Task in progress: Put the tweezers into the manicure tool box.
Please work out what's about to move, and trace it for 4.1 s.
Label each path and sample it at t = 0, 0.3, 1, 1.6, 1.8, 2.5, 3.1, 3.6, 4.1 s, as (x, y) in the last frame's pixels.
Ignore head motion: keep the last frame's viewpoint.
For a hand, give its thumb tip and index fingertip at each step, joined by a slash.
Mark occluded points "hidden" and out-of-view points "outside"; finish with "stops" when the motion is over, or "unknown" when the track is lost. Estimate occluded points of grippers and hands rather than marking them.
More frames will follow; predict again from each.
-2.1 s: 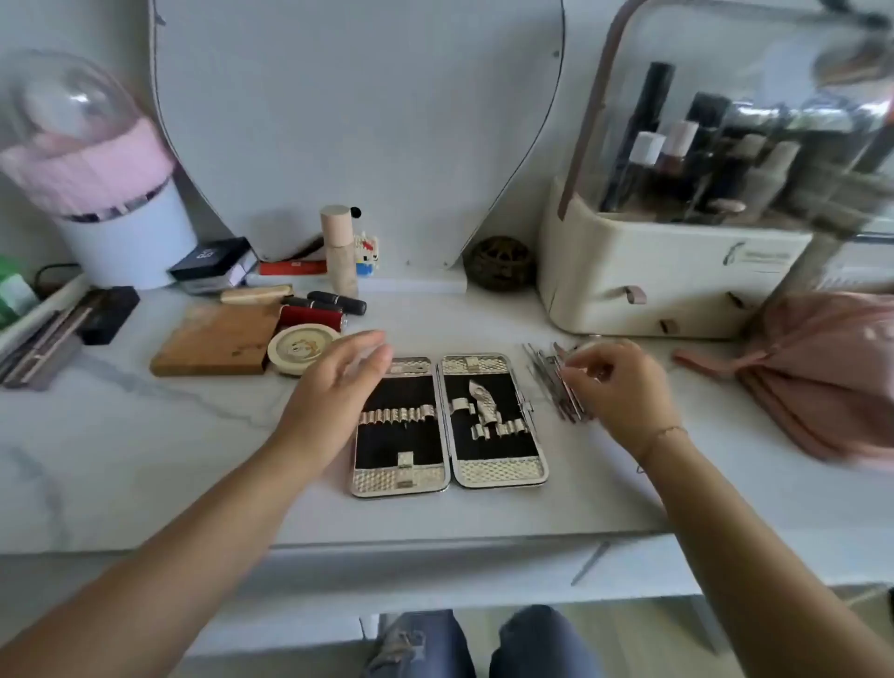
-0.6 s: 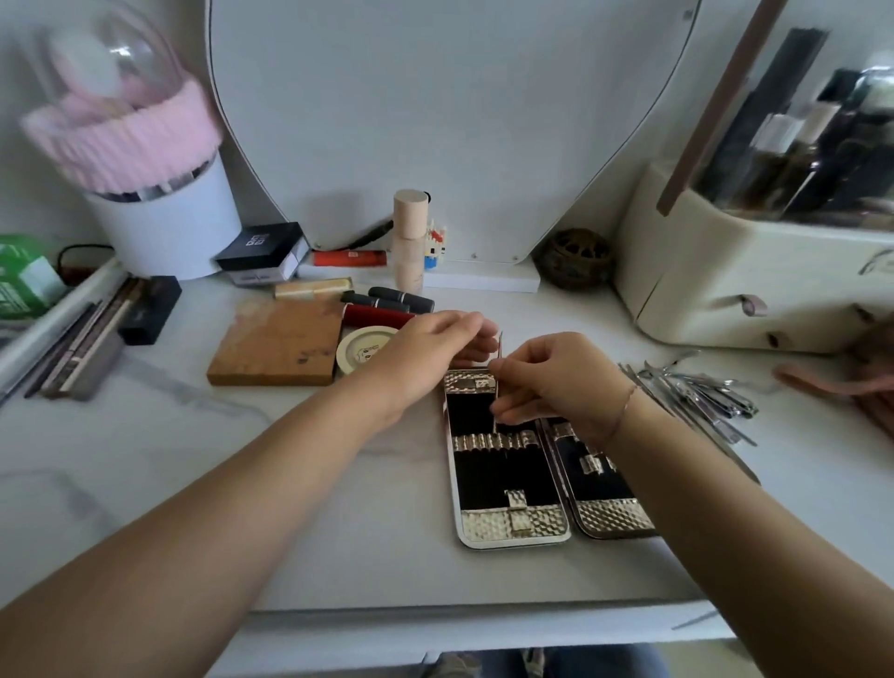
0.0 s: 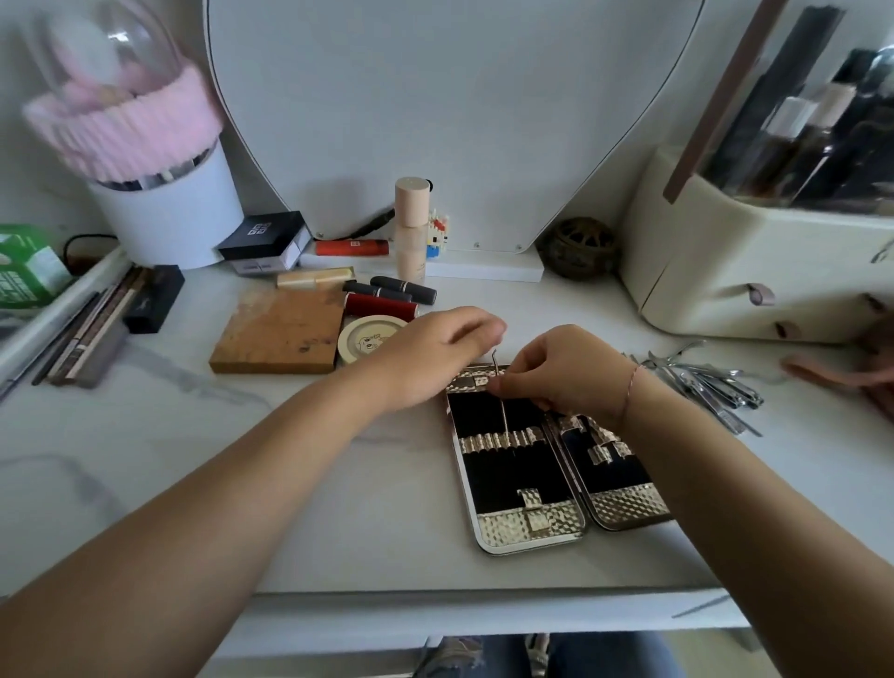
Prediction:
thin metal pick: (501, 401) (501, 406) (501, 404) (499, 408) (500, 410) (506, 430) (509, 447) (506, 441) (506, 441)
left hand: (498, 326)/(508, 329) (475, 386)/(485, 368) (481, 363)/(471, 361) (476, 360)/(470, 359) (478, 359)/(473, 357) (478, 361)/(472, 360) stops
right hand: (485, 382)/(512, 398) (483, 392)/(507, 393) (485, 365)/(501, 377) (482, 367)/(497, 378) (486, 370)/(502, 383) (492, 387)/(512, 406) (493, 402)/(505, 411) (645, 356)/(648, 355) (661, 378)/(665, 386)

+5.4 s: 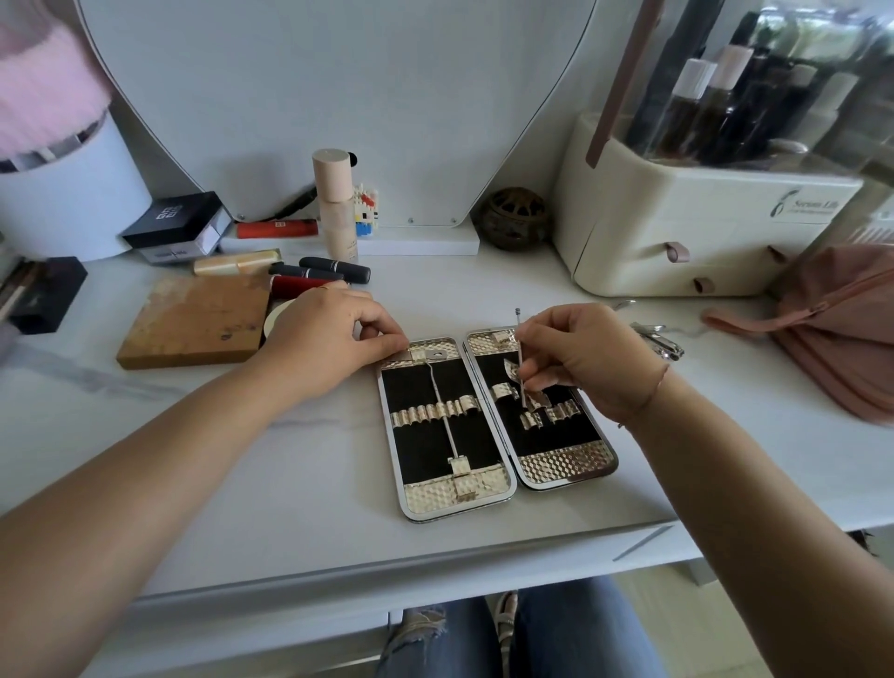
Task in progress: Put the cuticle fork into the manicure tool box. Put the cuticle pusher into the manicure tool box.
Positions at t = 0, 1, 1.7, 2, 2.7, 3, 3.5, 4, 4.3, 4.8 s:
slender metal rod tool: (520, 358) (526, 409) (527, 420) stops
metal tweezers: hidden hidden hidden hidden hidden (533, 330) (472, 328) (433, 345) (429, 359) (429, 367)
right hand: (512, 329)/(517, 343) (504, 378)/(525, 390) (539, 359)/(545, 362) (601, 355)/(612, 353) (582, 343)/(590, 365) (545, 342)/(535, 334) (447, 314)/(440, 339) (410, 330)/(421, 347) (402, 340)/(424, 359) (407, 357)/(427, 364)

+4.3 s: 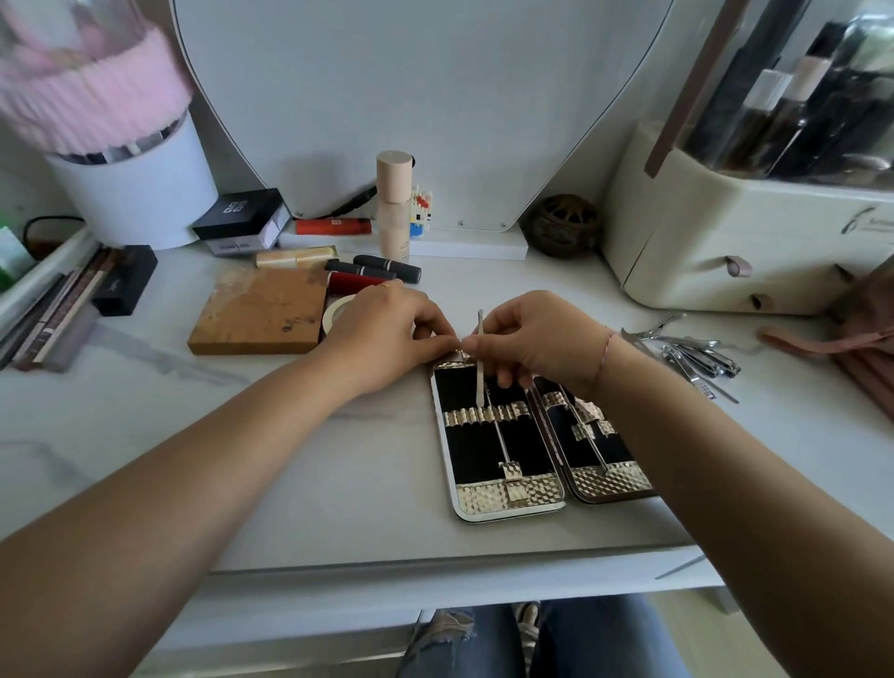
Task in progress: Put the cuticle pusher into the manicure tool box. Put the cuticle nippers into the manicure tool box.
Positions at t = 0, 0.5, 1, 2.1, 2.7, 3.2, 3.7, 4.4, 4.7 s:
metal tweezers: (481, 361) (480, 369) (473, 371) (481, 401) stops
flat metal cuticle pusher: hidden hidden hidden hidden hidden hidden (599, 343) (512, 336) (659, 351)
right hand: (456, 341)/(476, 361) (459, 358)/(478, 365) (456, 354)/(475, 366) (464, 371)/(495, 400) (637, 337)/(646, 342) (650, 366)/(657, 383) (602, 357)/(598, 343) (508, 360)/(511, 352) (664, 366)/(660, 369)

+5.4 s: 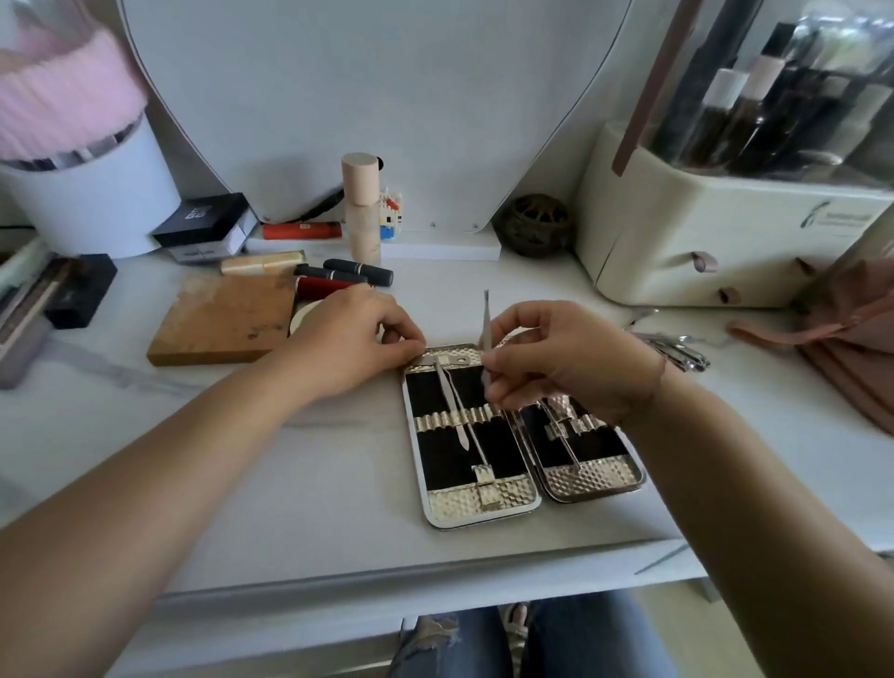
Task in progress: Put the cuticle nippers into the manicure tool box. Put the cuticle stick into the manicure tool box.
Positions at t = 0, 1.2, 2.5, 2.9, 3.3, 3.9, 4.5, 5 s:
flat metal cuticle pusher: (486, 343) (442, 388) (443, 403) (445, 411) (447, 416) stops
small metal cuticle knife: hidden hidden hidden hidden hidden hidden (578, 353) (606, 372)
right hand: (481, 364)/(482, 352) (437, 398)/(452, 387) (427, 420)/(412, 379) (434, 429)/(414, 373) (436, 437)/(414, 389) (603, 371)/(622, 388) (579, 357)/(574, 347) (610, 377)/(621, 380)

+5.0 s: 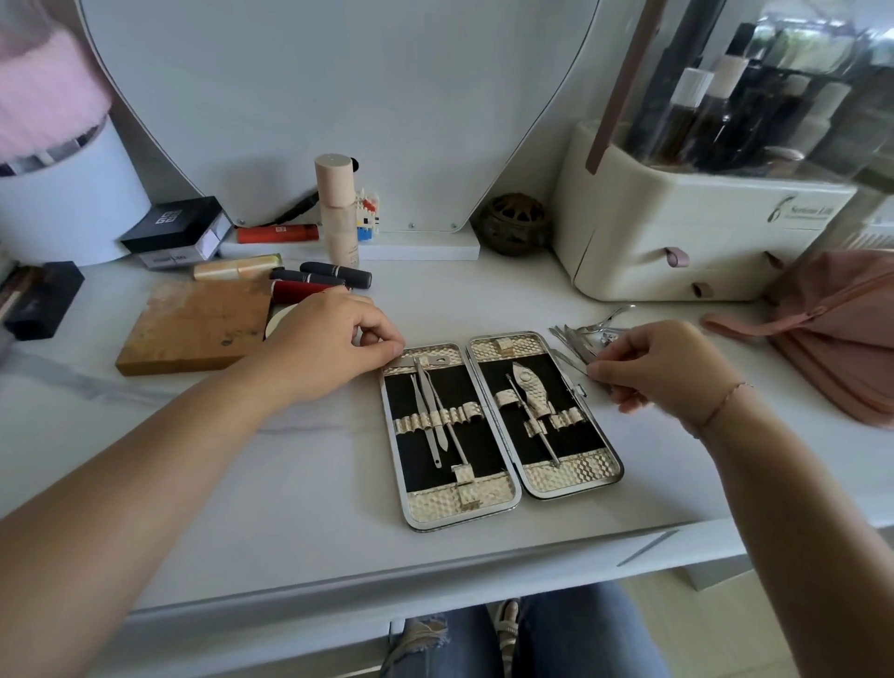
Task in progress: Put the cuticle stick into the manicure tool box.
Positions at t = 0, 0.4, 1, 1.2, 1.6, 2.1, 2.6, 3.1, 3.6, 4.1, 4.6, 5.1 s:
small metal cuticle knife: (584, 368) (568, 334) (424, 339) (426, 341) (427, 364) (402, 370) (409, 399) (409, 406) (409, 410) (411, 418) stops
right hand: (588, 373)/(598, 375) (564, 350)/(568, 348) (427, 361)/(405, 296) (431, 367)/(415, 292) (427, 345)/(416, 327) (396, 338)/(396, 333) (405, 360)/(396, 357) (417, 369)/(394, 362) (414, 366)/(394, 373) (416, 366)/(395, 371) (561, 316)/(564, 316) (576, 364)/(593, 378)

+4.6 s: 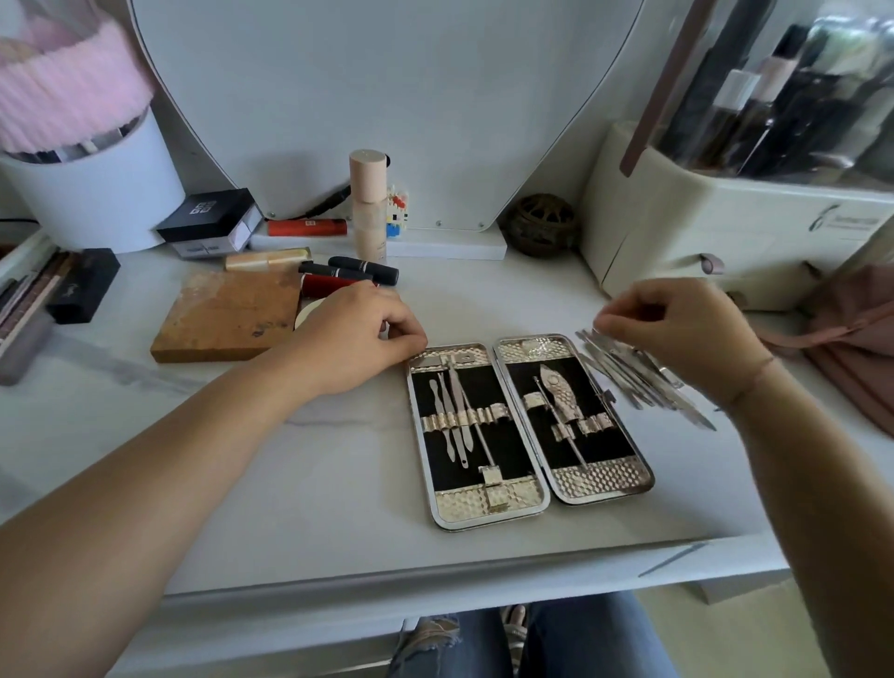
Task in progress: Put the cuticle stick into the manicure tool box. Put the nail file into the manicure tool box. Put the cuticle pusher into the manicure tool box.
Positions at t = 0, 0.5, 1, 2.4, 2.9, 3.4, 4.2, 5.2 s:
flat metal nail file: hidden hidden (584, 341) (433, 397) (432, 404) (435, 417) (434, 425) (434, 425)
right hand: (592, 319)/(595, 320) (603, 369)/(621, 384) (579, 340)/(569, 321) (418, 369)/(440, 379) (437, 369)/(412, 361) (426, 398)/(400, 368) (582, 340)/(582, 335) (610, 354)/(603, 363)

